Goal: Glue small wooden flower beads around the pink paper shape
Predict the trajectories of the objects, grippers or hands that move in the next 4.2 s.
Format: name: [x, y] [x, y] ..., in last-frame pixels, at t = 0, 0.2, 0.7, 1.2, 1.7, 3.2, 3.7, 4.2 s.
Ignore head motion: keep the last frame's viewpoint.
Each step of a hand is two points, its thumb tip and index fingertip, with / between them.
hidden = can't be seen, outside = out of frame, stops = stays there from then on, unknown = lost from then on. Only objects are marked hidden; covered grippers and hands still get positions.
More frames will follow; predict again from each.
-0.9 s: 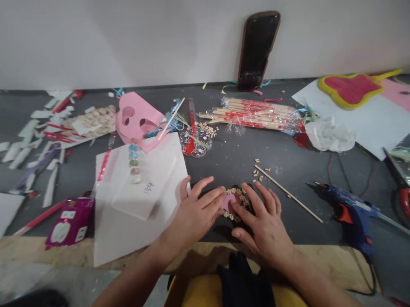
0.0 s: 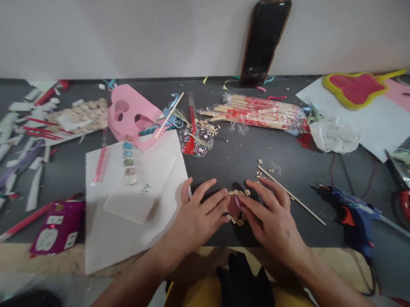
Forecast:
right hand: [247, 205]/[238, 196] [239, 195]/[232, 190] [237, 193]/[231, 192] [237, 193]/[230, 192] [237, 193]/[230, 192] [248, 209]/[262, 215] [255, 227]/[298, 252] [386, 263]/outside

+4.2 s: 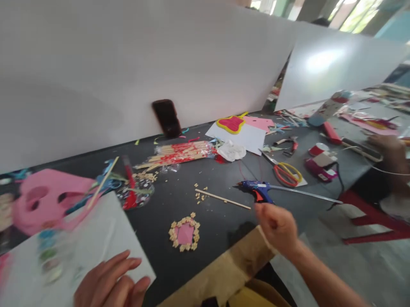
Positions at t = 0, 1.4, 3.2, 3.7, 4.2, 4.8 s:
blue hot glue gun: [258, 189] [281, 205] [267, 209] [269, 183] [264, 183] [264, 183]
small wooden bead: [206, 188] hidden [229, 205] [212, 203] [207, 214] [209, 219]
right hand: [258, 206]/[276, 226] [279, 216]/[270, 211] [266, 219]/[262, 226] [271, 185]/[271, 196] [244, 199]/[242, 198] [237, 194]/[233, 193]

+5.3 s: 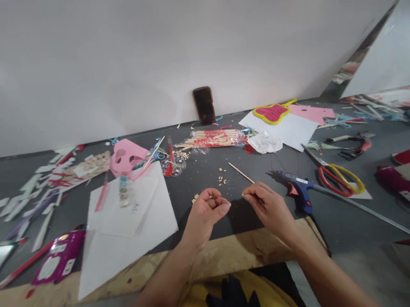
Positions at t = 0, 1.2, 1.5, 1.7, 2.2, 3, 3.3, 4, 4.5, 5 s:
small wooden bead: [230, 205] [234, 208] [233, 206] [227, 207] [204, 200] [220, 206] [222, 208] [223, 206] stops
small wooden bead: [243, 196] [236, 207] hidden hidden hidden hidden hidden hidden hidden hidden
left hand: [229, 204]/[218, 195] [236, 207]/[223, 193] [233, 206]/[221, 193] [224, 206]/[214, 194] [202, 201]/[192, 193] [218, 205]/[208, 195] [222, 206]/[212, 195] stops
right hand: [247, 193]/[244, 196] [241, 206]/[238, 207] [246, 204]/[242, 204] [250, 188]/[248, 191] [229, 170]/[226, 170] [226, 198]/[221, 202] [229, 200]/[224, 205] [233, 199]/[227, 204] [232, 203]/[229, 203] [233, 206]/[229, 205]

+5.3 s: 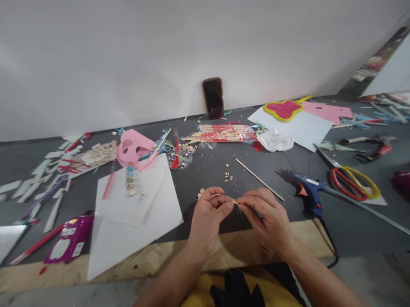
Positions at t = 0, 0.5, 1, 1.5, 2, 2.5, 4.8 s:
small wooden bead: [234, 201] [217, 201] [210, 200] [215, 202] [238, 213] [242, 201] hidden
left hand: [233, 202]/[221, 192] [214, 201]/[205, 195] [207, 201]/[199, 195] [213, 202]/[206, 197] [232, 211]/[231, 210] [246, 214]/[244, 212] unknown
right hand: [242, 204]/[238, 202] [244, 175]/[239, 172] [228, 163]/[228, 166] [231, 163]/[230, 165] [267, 193]/[260, 192] [286, 216]/[283, 217] [274, 234]/[301, 258]

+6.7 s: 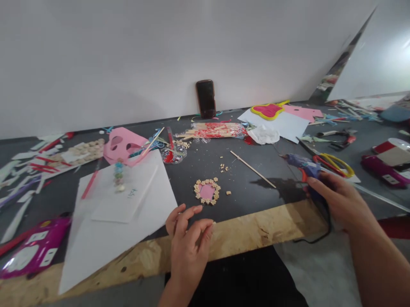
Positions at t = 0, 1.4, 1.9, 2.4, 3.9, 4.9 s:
blue hot glue gun: [306, 167] [282, 212] [282, 212] [282, 211] [294, 173] [291, 175]
small wooden bead: [214, 223] [240, 207] [240, 208] [241, 208] [225, 213] [224, 211]
left hand: [206, 222]/[211, 223] [234, 205]/[238, 207] [234, 205]/[238, 208] [234, 205]/[238, 207] [217, 211]/[222, 212] [217, 210]/[221, 211]
right hand: [308, 175]/[306, 182] [287, 224]/[278, 209] [286, 224]/[277, 213] [286, 224]/[278, 219] [301, 172]/[315, 182] [235, 190]/[230, 189]

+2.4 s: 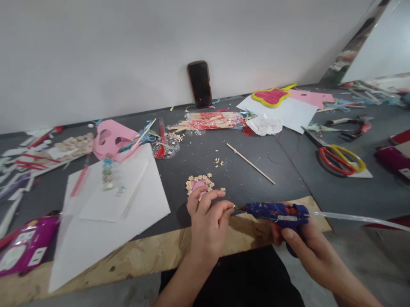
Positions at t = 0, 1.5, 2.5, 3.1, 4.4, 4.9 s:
blue hot glue gun: [279, 214] [297, 169] [293, 174] stops
small wooden bead: [234, 207] [217, 213] stops
small wooden bead cluster: [223, 189] [223, 189] [224, 188] [228, 184] [222, 207] [221, 212]
left hand: [227, 204]/[232, 207] [208, 210]/[213, 212] [208, 209]/[213, 211] [206, 210]/[212, 211] [211, 208]/[215, 212] [211, 212]/[216, 214]
right hand: [284, 227]/[275, 221] [305, 167]/[321, 179] [229, 187]/[224, 186] [230, 184]/[226, 185] [219, 207]/[217, 208] [223, 214]/[214, 210]

